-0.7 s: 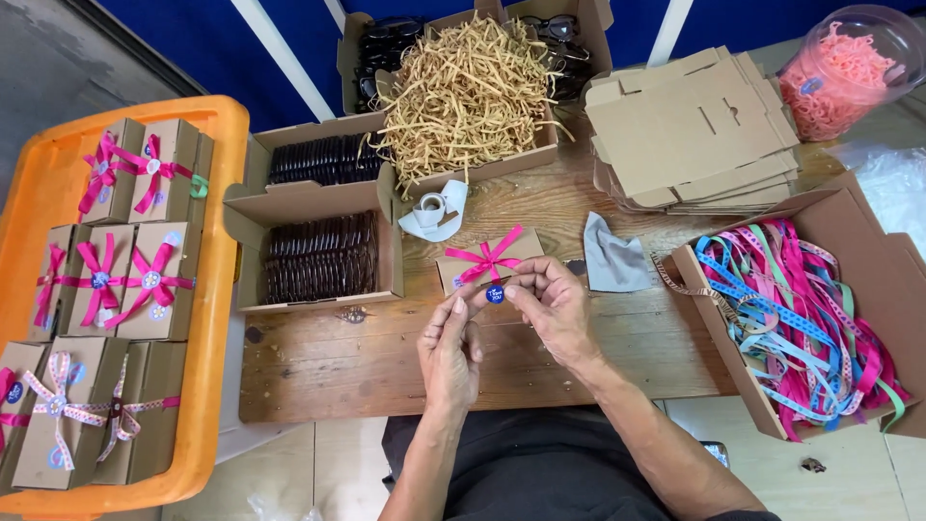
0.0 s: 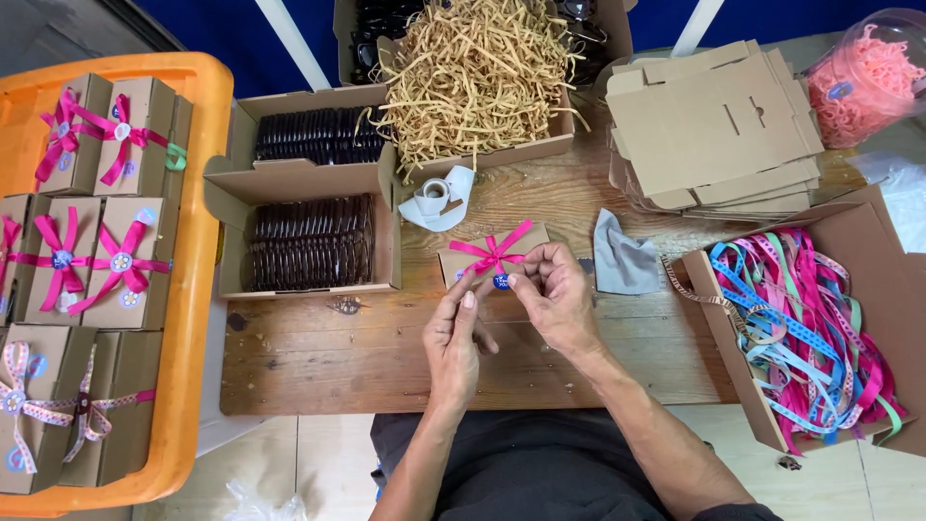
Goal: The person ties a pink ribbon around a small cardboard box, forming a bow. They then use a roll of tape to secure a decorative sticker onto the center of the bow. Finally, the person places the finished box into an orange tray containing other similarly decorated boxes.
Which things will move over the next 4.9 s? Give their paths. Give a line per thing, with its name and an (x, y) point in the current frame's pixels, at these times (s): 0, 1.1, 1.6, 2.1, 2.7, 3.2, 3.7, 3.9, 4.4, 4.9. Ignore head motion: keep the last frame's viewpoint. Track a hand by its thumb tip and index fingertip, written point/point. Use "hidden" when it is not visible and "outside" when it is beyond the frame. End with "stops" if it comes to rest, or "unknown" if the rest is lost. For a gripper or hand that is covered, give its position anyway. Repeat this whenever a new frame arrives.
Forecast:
round blue sticker: (502, 281) (494, 255) stops
left hand: (468, 295)/(472, 267) (499, 290)/(488, 273) (504, 292)/(492, 259) (498, 287)/(494, 257) (493, 291)/(490, 255) (491, 293)/(474, 257) stops
right hand: (510, 278)/(522, 261) (499, 251)/(511, 234) (505, 251)/(513, 238) (502, 250)/(515, 237) (503, 246)/(532, 222) (499, 272)/(496, 252) (486, 290)/(483, 248) (487, 290)/(484, 252) (502, 257)/(528, 199) (502, 276)/(502, 267)

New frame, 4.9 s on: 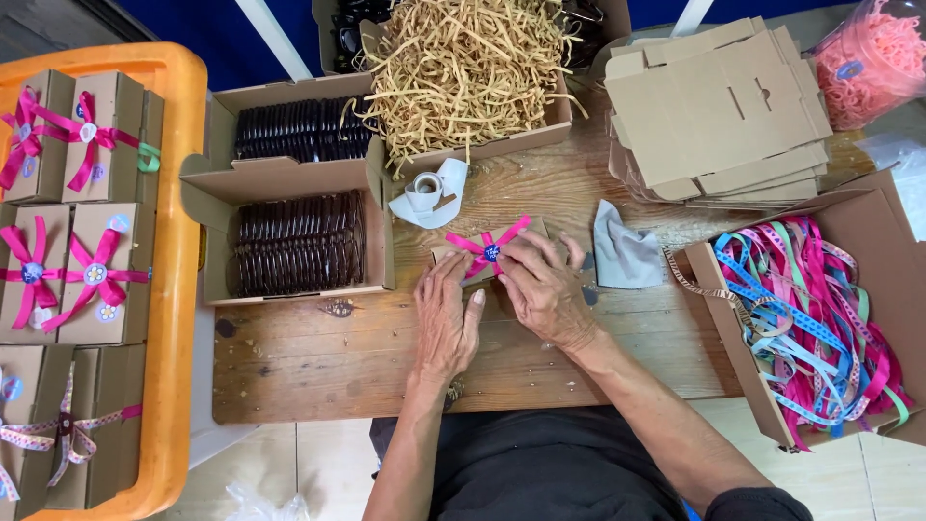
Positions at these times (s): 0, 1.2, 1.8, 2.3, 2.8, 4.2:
small cardboard box with pink bow: (491, 252) (487, 254) (489, 253) (494, 250) (497, 244) (502, 313)
round blue sticker: (491, 252) hidden (487, 255) (493, 252) hidden (499, 312)
left hand: (480, 295)/(472, 262) (477, 295)/(471, 261) (476, 296)/(472, 263) (482, 296)/(474, 262) (488, 289)/(470, 249) (463, 371)/(443, 333)
right hand: (499, 275)/(497, 265) (499, 279)/(486, 251) (494, 284)/(491, 244) (482, 298)/(493, 236) (482, 295)/(477, 241) (564, 294)/(563, 281)

